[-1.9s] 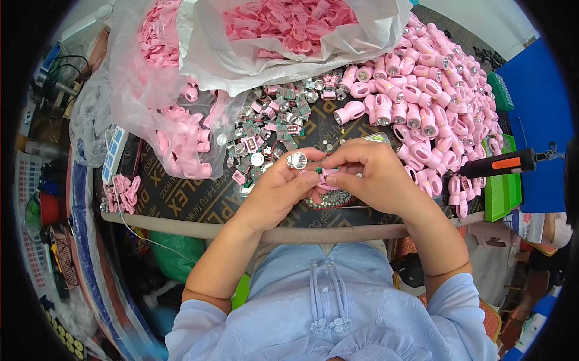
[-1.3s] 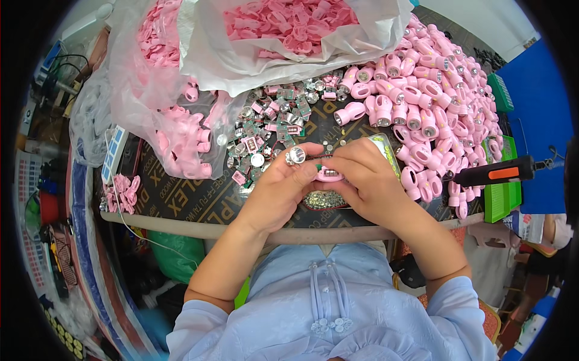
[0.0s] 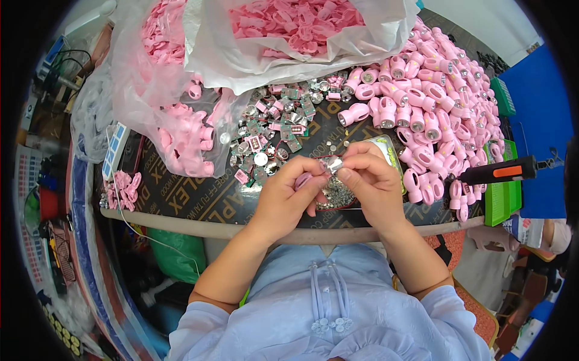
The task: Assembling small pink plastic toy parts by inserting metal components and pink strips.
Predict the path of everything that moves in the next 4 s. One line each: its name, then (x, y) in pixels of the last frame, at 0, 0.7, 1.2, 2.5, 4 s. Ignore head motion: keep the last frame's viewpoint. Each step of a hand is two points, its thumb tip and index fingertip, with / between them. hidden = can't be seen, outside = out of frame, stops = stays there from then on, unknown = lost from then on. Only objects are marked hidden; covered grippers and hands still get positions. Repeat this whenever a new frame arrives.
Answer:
pink flashlight base shell: (308, 178) (307, 176) (305, 176) (323, 179) (292, 156)
LED circuit module with silver reflector: (329, 165) (321, 171) (324, 164) hidden (302, 154)
left hand: (320, 182)/(320, 173) (315, 177)/(317, 164) (318, 177)/(315, 162) (323, 167)/(326, 165) (292, 150)/(290, 144)
right hand: (339, 176)/(340, 166) (337, 181)/(336, 172) (337, 185)/(332, 170) (345, 184)/(341, 177) (303, 51)/(296, 40)

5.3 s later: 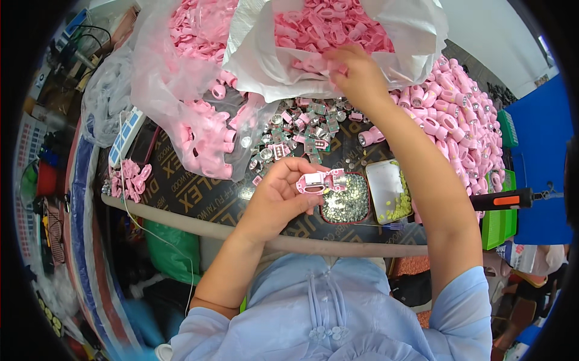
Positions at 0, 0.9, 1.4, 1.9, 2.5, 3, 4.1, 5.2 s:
pink flashlight base shell: (318, 183) (331, 193) (335, 190) (334, 195) (333, 194) (346, 189) (369, 187) (366, 188)
pink flashlight cover shell: (337, 68) (331, 187) (336, 184) (334, 190) (333, 189) (346, 182) (370, 179) (367, 181)
small yellow switch button: (326, 191) (335, 195) (341, 196) hidden hidden hidden (373, 190) (372, 192)
left hand: (316, 198)/(312, 170) (322, 204)/(324, 167) (326, 194)/(326, 157) (320, 205)/(323, 171) (320, 202)/(324, 174) (334, 198)/(335, 168) (334, 188)/(339, 182) (336, 186)/(344, 183)
right hand: (338, 70)/(330, 56) (348, 203)/(342, 180) (346, 205)/(348, 175) (346, 211)/(344, 181) (340, 205)/(341, 173) (352, 203)/(353, 171) (374, 198)/(376, 169) (370, 200)/(371, 170)

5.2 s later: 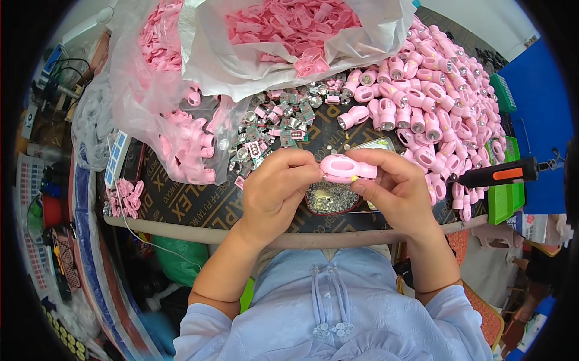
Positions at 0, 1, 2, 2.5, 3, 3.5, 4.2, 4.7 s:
pink flashlight base shell: (346, 175) (346, 188) (329, 168) (423, 84) hidden hidden hidden hidden
pink flashlight cover shell: (346, 167) (347, 179) (332, 171) (423, 82) hidden hidden hidden hidden
LED circuit module with silver reflector: hidden hidden hidden hidden hidden (285, 133) (333, 160) (358, 124)
pink flashlight half shell: hidden hidden hidden hidden hidden hidden (302, 60) (309, 118)
small yellow switch button: (354, 179) (344, 187) hidden hidden hidden hidden hidden hidden
left hand: (314, 177)/(320, 173) (337, 198)/(341, 164) (315, 154)/(333, 179) (301, 162)/(295, 144) (283, 160)/(283, 140) (280, 142)/(277, 127) (300, 62)/(296, 52) (293, 121)/(291, 108)
right hand: (355, 186)/(350, 154) (345, 196)/(345, 165) (341, 133)/(340, 153) (426, 96)/(430, 87) (372, 126)/(366, 112) (316, 148)/(309, 127) (338, 166)/(336, 150) (362, 137)/(361, 122)

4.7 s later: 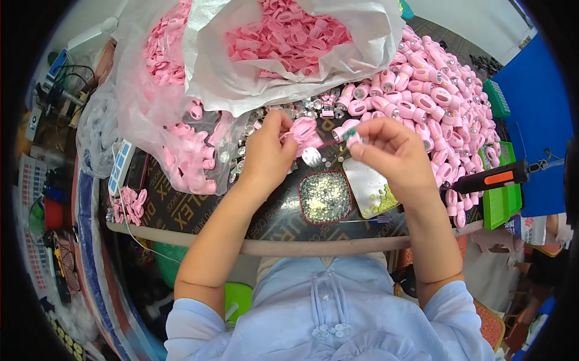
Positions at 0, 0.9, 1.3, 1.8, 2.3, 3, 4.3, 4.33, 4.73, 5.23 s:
LED circuit module with silver reflector: (348, 138) (339, 178) (341, 186) (341, 139) (306, 165) (323, 184) (324, 204) (320, 206) (316, 209) (321, 211)
pink flashlight half shell: (304, 133) (205, 101) hidden hidden hidden hidden hidden hidden hidden hidden
pink flashlight base shell: hidden hidden (208, 110) (306, 184) (339, 228) (318, 190) (314, 219) (313, 220) (315, 221) (318, 210)
left hand: (289, 135)/(287, 123) (202, 108)/(202, 91) (209, 127)/(207, 121) (296, 188)/(295, 178) (335, 214)/(334, 198) (311, 194)/(307, 189) (308, 188)/(300, 185) (308, 188)/(300, 184) (303, 217)/(295, 207) (313, 226)/(310, 206)
right hand: (352, 150)/(351, 135) (345, 191)/(343, 170) (345, 197)/(342, 179) (341, 154)/(342, 137) (307, 177)/(309, 160) (329, 193)/(327, 182) (336, 207)/(342, 191) (329, 217)/(338, 196) (323, 226)/(329, 206) (330, 218)/(331, 199)

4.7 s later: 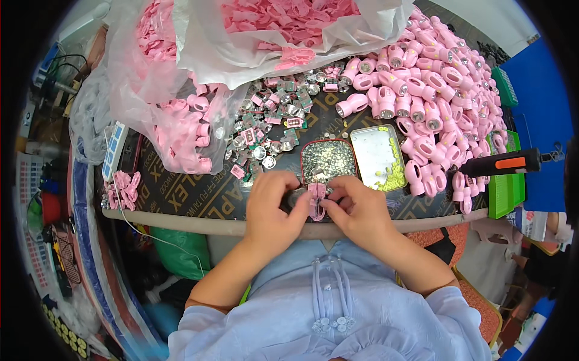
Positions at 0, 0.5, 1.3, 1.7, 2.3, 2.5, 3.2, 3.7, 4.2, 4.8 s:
LED circuit module with silver reflector: (318, 189) (324, 191) (337, 169) (339, 177) (325, 171) (324, 169) (313, 179) (312, 169) (322, 169) (321, 166)
pink flashlight base shell: (317, 201) (321, 189) (323, 185) (320, 188) (311, 180) (308, 178) (309, 187) (312, 183) stops
left hand: (304, 197)/(296, 187) (315, 207)/(312, 185) (326, 190)/(326, 181) (322, 188)/(322, 182) (312, 185)/(314, 177) (312, 182)/(313, 174) (320, 196)/(320, 165) (312, 171)/(317, 152) (315, 171)/(316, 148) (315, 160)/(317, 159)
right hand: (325, 207)/(332, 185) (333, 199)/(334, 178) (345, 181)/(346, 169) (354, 172)/(348, 173) (334, 181)/(338, 175) (331, 180)/(337, 173) (328, 191)/(332, 181) (387, 179)/(386, 172) (382, 175)/(381, 172) (343, 193)/(337, 178)

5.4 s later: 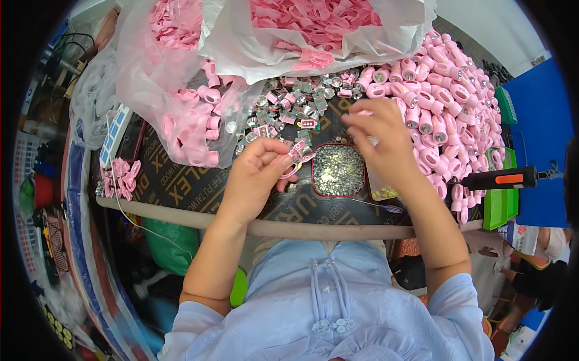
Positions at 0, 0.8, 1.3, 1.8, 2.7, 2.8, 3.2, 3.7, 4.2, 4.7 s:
LED circuit module with silver reflector: (299, 151) (305, 164) (306, 160) hidden hidden hidden hidden hidden hidden hidden
pink flashlight base shell: (294, 160) (299, 171) (299, 165) (320, 169) (325, 169) (326, 170) (343, 168) (371, 165) (373, 164) (367, 164)
pink flashlight cover shell: hidden (309, 56) (355, 57) (320, 162) (325, 161) (325, 162) (343, 159) (372, 156) (375, 156) (368, 156)
small yellow switch button: (299, 165) (304, 177) (306, 173) (326, 177) (331, 173) (332, 173) (348, 170) (378, 167) (379, 166) (373, 166)
left hand: (288, 157)/(288, 151) (293, 175)/(289, 163) (299, 183)/(292, 147) (318, 184)/(310, 139) (303, 169)/(313, 139) (299, 168)/(314, 141) (315, 161)/(329, 143) (329, 173)/(328, 171) (334, 177)/(338, 173) (327, 168)/(330, 164)
right hand: (357, 132)/(351, 120) (305, 64)/(302, 42) (357, 70)/(355, 47) (334, 179)/(330, 147) (335, 182)/(333, 151) (336, 182)/(334, 151) (349, 181)/(351, 151) (374, 180)/(381, 148) (376, 178)/(384, 147) (372, 177)/(377, 147)

